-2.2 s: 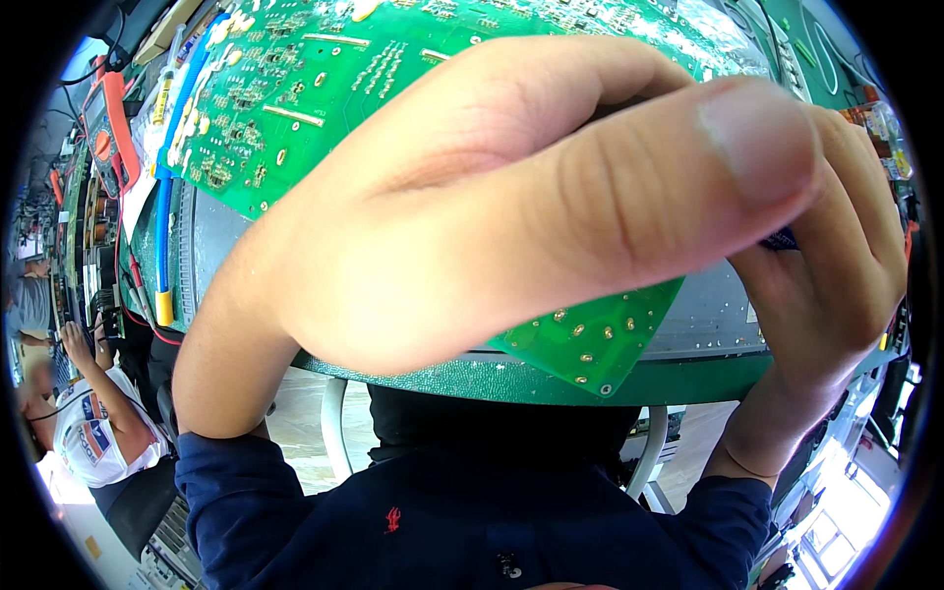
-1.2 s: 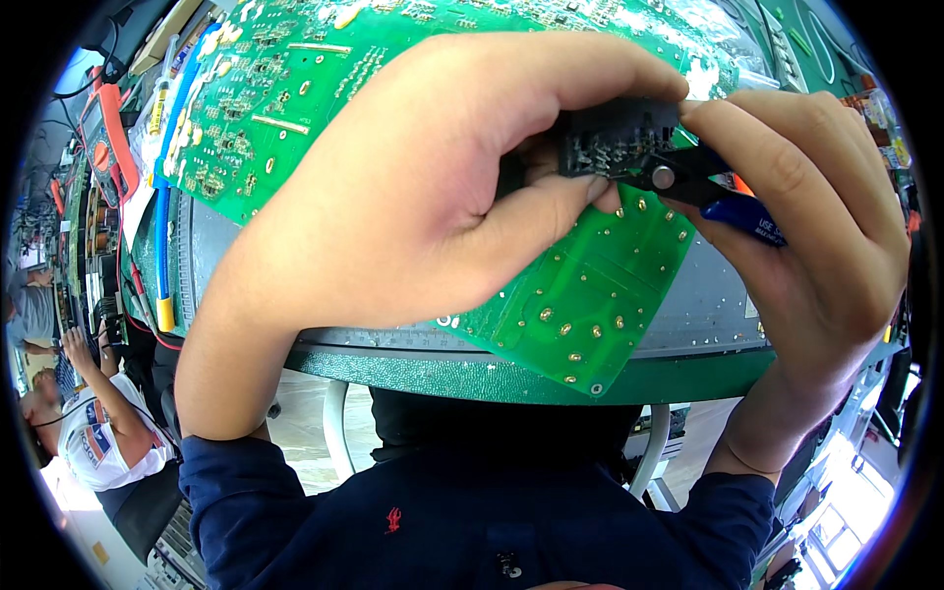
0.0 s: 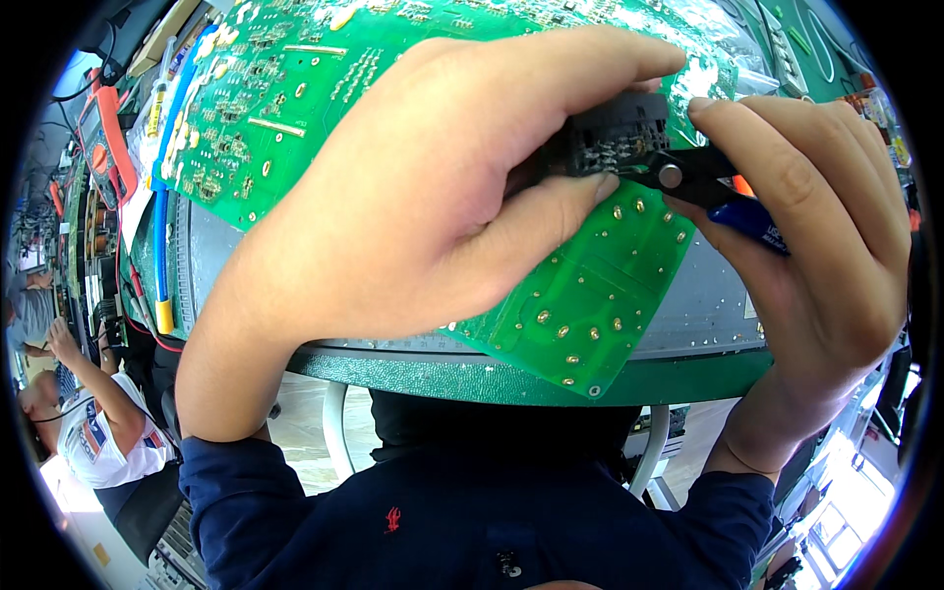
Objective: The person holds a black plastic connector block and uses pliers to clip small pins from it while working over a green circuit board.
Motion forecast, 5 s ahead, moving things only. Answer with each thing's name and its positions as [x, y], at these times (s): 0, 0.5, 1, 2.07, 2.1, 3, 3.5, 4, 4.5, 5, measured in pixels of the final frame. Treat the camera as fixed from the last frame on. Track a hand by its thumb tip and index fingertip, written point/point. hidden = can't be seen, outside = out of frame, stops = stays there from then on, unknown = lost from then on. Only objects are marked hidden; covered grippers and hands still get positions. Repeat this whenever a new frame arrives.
right hand: [706, 212]/[711, 110] [710, 216]/[708, 118] [706, 221]/[704, 120] [707, 204]/[705, 107] [707, 204]/[706, 108] [706, 222]/[707, 123] [702, 206]/[707, 104] [712, 199]/[699, 94] [709, 212]/[702, 104] [699, 232]/[706, 130]

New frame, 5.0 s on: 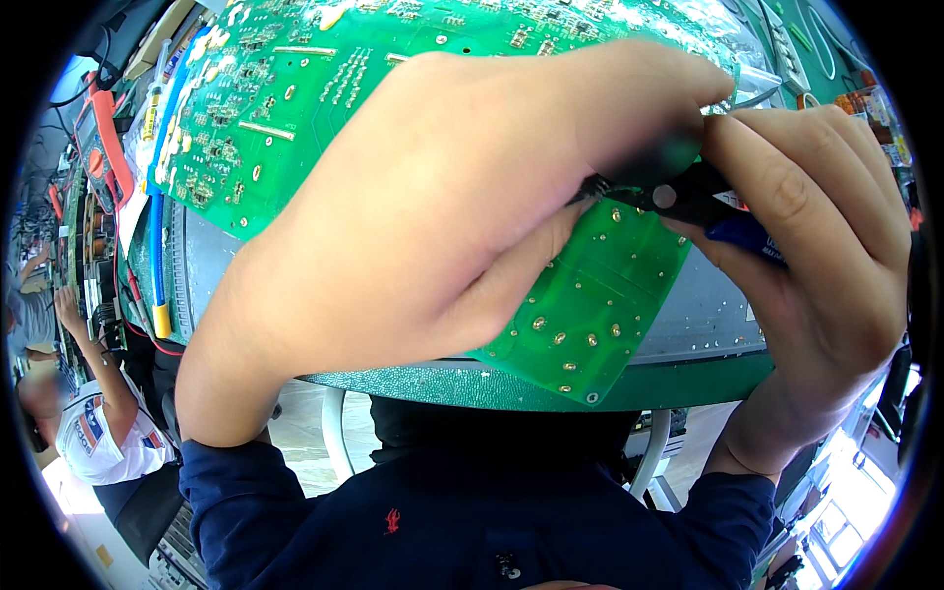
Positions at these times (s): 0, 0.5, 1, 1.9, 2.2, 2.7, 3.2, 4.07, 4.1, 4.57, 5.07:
blue-handled cutting pliers: [702, 204] [732, 185] [711, 194] [700, 198] [695, 204] [690, 200] [691, 200] [715, 188] [717, 183] [723, 180] [711, 184]
right hand: [704, 238]/[713, 132] [724, 200]/[712, 95] [705, 209]/[702, 103] [700, 222]/[697, 109] [698, 232]/[693, 104] [688, 226]/[698, 120] [694, 228]/[699, 121] [695, 211]/[701, 98] [697, 209]/[700, 96] [718, 206]/[712, 89] [710, 210]/[704, 96]

